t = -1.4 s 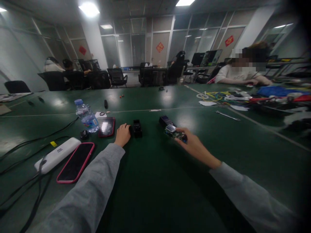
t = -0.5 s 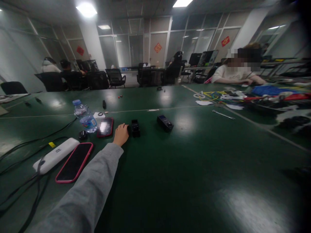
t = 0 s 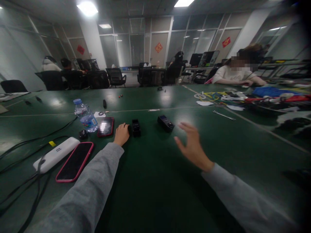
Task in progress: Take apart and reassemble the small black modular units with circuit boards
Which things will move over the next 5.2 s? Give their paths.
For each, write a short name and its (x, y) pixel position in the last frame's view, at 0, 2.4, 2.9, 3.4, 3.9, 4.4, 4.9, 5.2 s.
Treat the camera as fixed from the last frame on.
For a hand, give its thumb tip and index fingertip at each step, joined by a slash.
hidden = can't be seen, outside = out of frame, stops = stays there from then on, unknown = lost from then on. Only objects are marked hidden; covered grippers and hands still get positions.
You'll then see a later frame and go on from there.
black unit casing: hidden hidden hidden (234, 166) (149, 134) (145, 128) stops
left hand: (127, 130)/(129, 125) (127, 129)/(129, 125) (127, 129)/(129, 125) (127, 129)/(129, 125) (127, 129)/(129, 125) (132, 129)/(137, 121) (134, 131)/(142, 124) (136, 131)/(143, 123)

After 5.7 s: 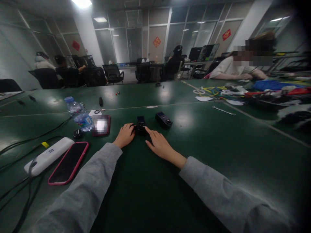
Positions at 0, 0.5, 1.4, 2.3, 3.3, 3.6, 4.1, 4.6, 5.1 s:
left hand: (134, 131)/(136, 126) (135, 131)/(136, 126) (135, 131)/(136, 126) (135, 131)/(136, 127) (135, 131)/(136, 127) (135, 131)/(136, 126) (134, 130)/(137, 126) (128, 125)/(129, 116) (130, 128)/(130, 124)

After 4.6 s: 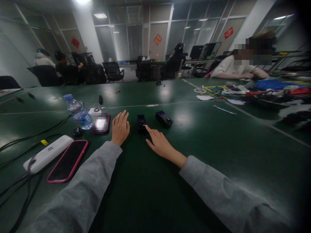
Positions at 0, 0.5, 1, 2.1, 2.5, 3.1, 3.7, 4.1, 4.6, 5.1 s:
black unit casing: (164, 118) (164, 118) (164, 118) (164, 118) (163, 118) (163, 118) (163, 121) (165, 119) (154, 120) (154, 123)
left hand: (128, 123)/(129, 114) (130, 127)/(130, 122) (132, 127)/(138, 117) (131, 127)/(136, 117) (132, 127)/(136, 119) (134, 128)/(136, 120) (136, 129)/(136, 121) stops
right hand: (148, 140)/(146, 125) (147, 140)/(146, 125) (148, 140)/(142, 128) (149, 138)/(144, 126) (167, 124)/(169, 114) (165, 126)/(165, 117) (162, 128)/(165, 119) (164, 126)/(167, 116) (155, 129)/(156, 117) (159, 125)/(158, 117)

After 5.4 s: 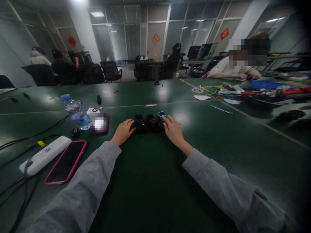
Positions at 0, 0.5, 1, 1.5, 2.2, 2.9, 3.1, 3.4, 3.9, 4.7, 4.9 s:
black unit casing: (154, 122) (154, 122) (158, 121) (164, 119) (166, 120) (166, 120) (166, 120) (166, 120) (166, 120) (162, 119) (162, 120)
circuit board with small screen: (164, 118) (176, 117) stops
black unit casing: (140, 124) (140, 124) (140, 124) (140, 124) (144, 115) (150, 120) stops
left hand: (135, 128)/(135, 121) (135, 128)/(135, 121) (135, 128)/(135, 121) (124, 124)/(126, 120) stops
right hand: (166, 124)/(164, 116) (171, 120)/(172, 111) (158, 127)/(156, 120) (157, 125)/(158, 117) (143, 123)/(145, 110) (135, 134)/(132, 125) (139, 131)/(136, 126) (138, 130)/(137, 121) (149, 123)/(150, 116) (165, 123)/(163, 116) (165, 123)/(164, 118)

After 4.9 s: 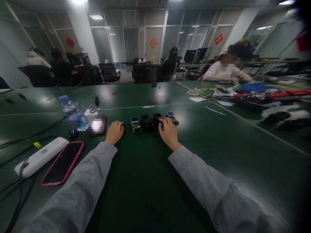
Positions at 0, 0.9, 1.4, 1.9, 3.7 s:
right hand: (161, 124)/(160, 119) (170, 122)/(172, 115) (157, 126)/(154, 121) (159, 124)/(158, 120) (233, 136)/(237, 121)

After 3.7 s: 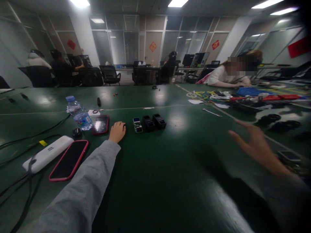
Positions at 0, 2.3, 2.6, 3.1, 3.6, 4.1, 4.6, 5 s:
black modular unit with screen: hidden (231, 150) (164, 142) (149, 140) stops
left hand: (125, 126)/(125, 124) (124, 132)/(125, 128) (123, 126)/(125, 128) (127, 128)/(127, 131) stops
right hand: (228, 135)/(231, 122) (222, 156)/(221, 143) (168, 152)/(162, 139) (160, 124)/(159, 132) (155, 128)/(155, 137) stops

